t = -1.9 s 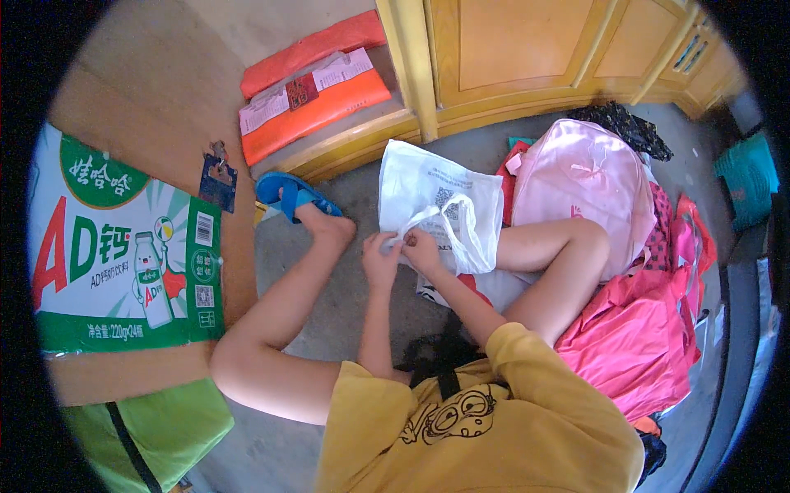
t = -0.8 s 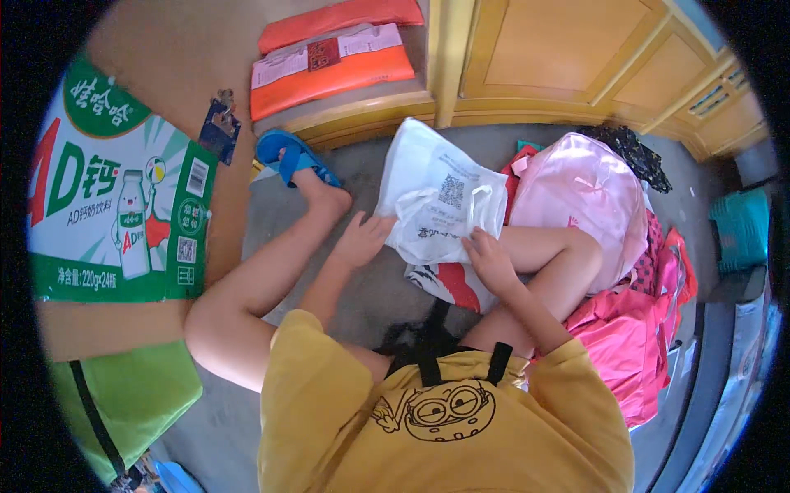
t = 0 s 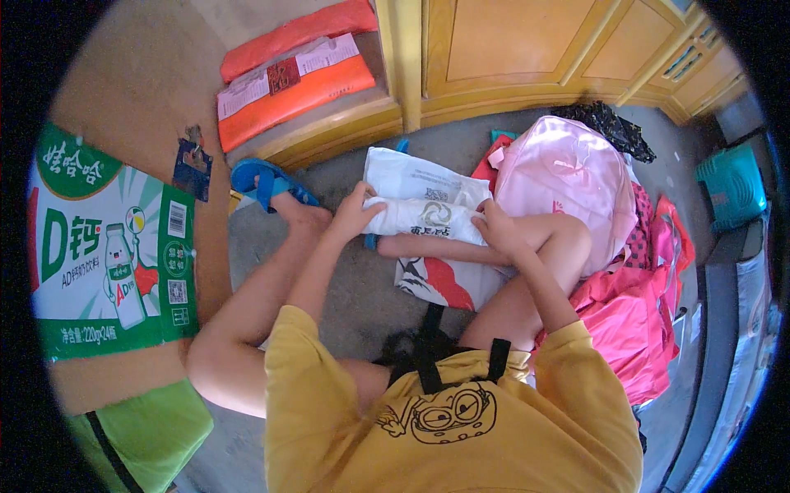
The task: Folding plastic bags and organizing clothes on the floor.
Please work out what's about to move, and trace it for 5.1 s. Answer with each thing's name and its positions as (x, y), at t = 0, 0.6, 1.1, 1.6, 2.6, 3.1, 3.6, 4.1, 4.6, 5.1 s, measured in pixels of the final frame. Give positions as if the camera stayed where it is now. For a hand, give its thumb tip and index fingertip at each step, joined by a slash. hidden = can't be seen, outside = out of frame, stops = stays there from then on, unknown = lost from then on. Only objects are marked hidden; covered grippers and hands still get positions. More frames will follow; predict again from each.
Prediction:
white plastic bag with QR code: (426, 200) (429, 197) (433, 193) (425, 217) (399, 218) (270, 38) (334, 29) (366, 39) (364, 37) (377, 59)
left hand: (383, 208)/(374, 196) (386, 203)/(382, 197) (380, 213)/(389, 198) (384, 197)/(378, 193) (341, 208)/(328, 215) (236, 63)/(224, 67) (346, 23)/(314, 26) (374, 59)/(362, 38) (345, 83)/(322, 64) (316, 101)/(305, 73)
right hand: (473, 219)/(479, 209) (474, 225)/(476, 217) (471, 252)/(470, 228) (475, 216)/(477, 208) (450, 194)/(456, 193) (349, 11)/(349, 8) (372, 68)/(380, 62) (363, 103)/(379, 74) (349, 33)/(365, 16) (369, 54)/(382, 46)

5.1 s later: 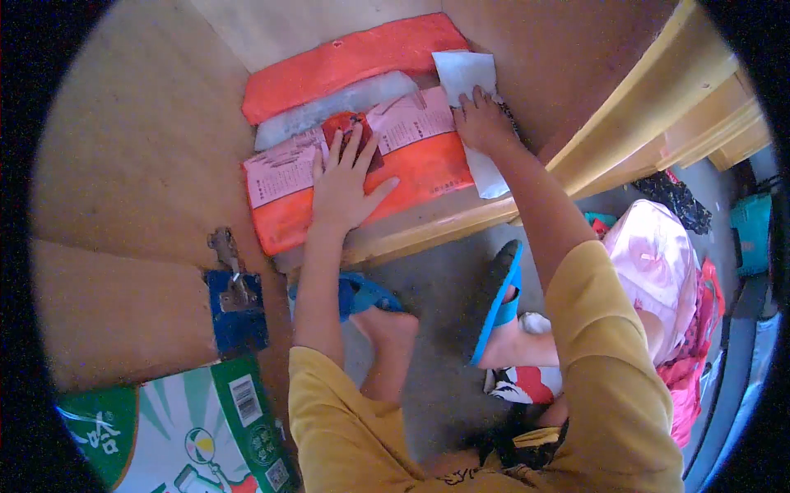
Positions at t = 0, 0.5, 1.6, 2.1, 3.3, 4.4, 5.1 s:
white plastic bag with QR code: (475, 126) (475, 136) (442, 131) (527, 175) stops
right hand: (452, 107)/(463, 93) (439, 86)/(440, 53) (428, 110)/(443, 80) (380, 98)/(398, 90) (424, 326)/(411, 301) (666, 228)/(665, 219) (667, 241)/(671, 232)

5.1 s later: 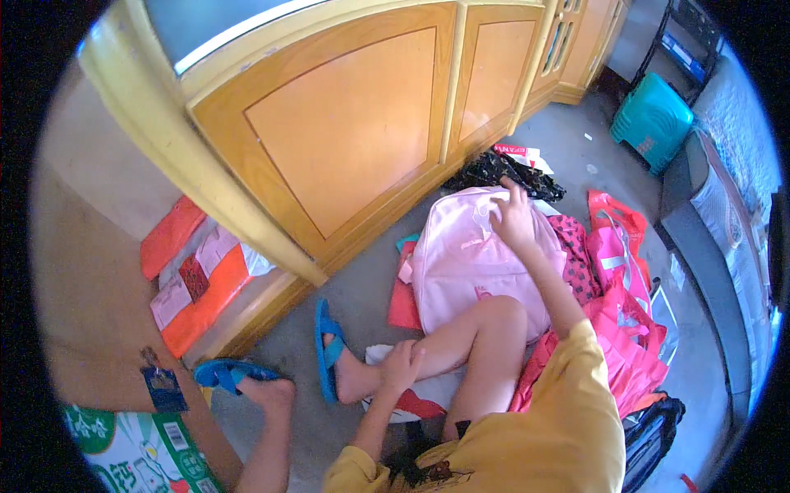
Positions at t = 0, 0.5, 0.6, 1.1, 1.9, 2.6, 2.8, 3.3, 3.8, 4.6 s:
black bag with gold monogram pattern: (504, 175) (494, 177) (501, 173) (438, 362) (364, 383) (321, 425) (328, 454) (340, 445) (432, 353) (379, 348)
left hand: (421, 348)/(414, 346) (419, 344)/(409, 350) (421, 343)/(409, 348) (355, 403)/(363, 361) (345, 426)/(322, 402) (372, 460)/(369, 452) (359, 490)/(366, 490) outside (335, 401)/(336, 405) (279, 409)/(282, 408)
right hand: (494, 217)/(494, 206) (530, 188)/(535, 188) (539, 177)/(542, 176) (393, 456)/(381, 437) (402, 401)/(411, 361) (383, 448)/(354, 437) (350, 338)/(346, 311) (366, 321)/(354, 295) (576, 276)/(579, 247) (460, 231)/(463, 227)

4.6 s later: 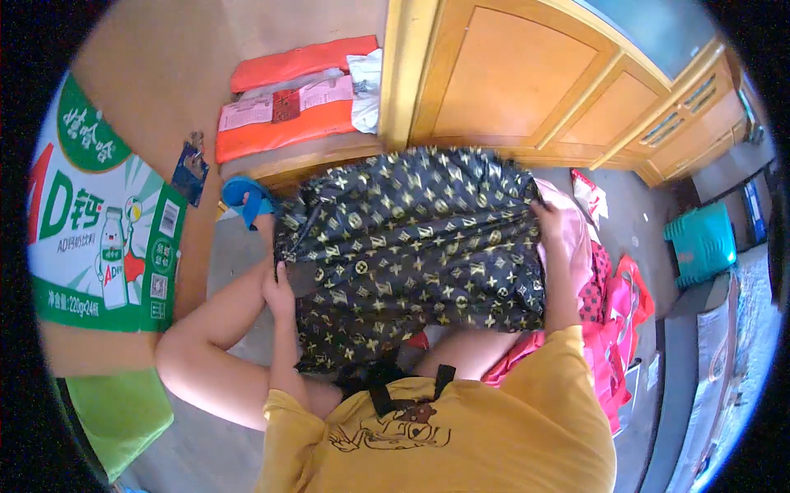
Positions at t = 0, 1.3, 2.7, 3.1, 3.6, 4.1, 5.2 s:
black bag with gold monogram pattern: (413, 253) (370, 244) (454, 282) (445, 294) (406, 287) (434, 279) (550, 290)
left hand: (283, 260)/(283, 263) (120, 128)/(140, 78) (290, 254)/(296, 250) (294, 256)/(294, 248) (274, 240)/(273, 215) (452, 367)/(464, 326) (444, 362)/(452, 359)
right hand: (526, 203)/(528, 204) (621, 232)/(622, 218) (427, 417)/(421, 403) (339, 417)/(336, 414) (502, 329)/(531, 315) (533, 302)/(542, 297) (631, 346)/(637, 347)

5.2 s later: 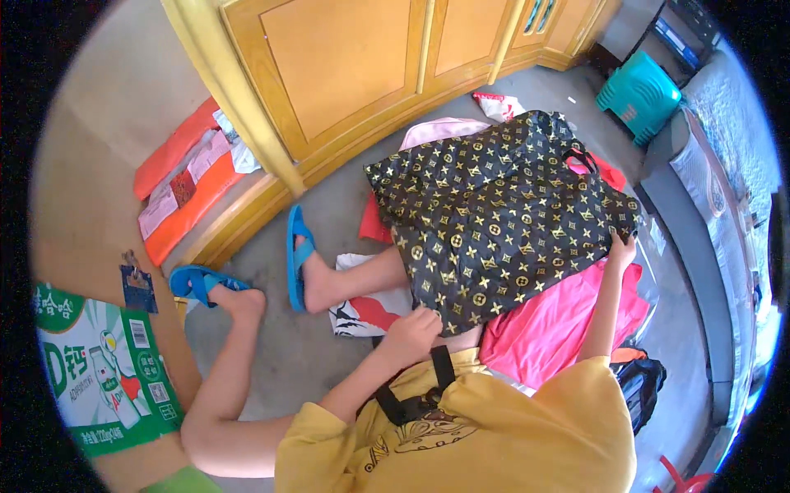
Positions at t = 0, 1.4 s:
black bag with gold monogram pattern: (500, 216) (426, 226)
left hand: (430, 333)/(434, 327) (421, 307)/(417, 297)
right hand: (617, 228)/(624, 225) (433, 112)/(414, 85)

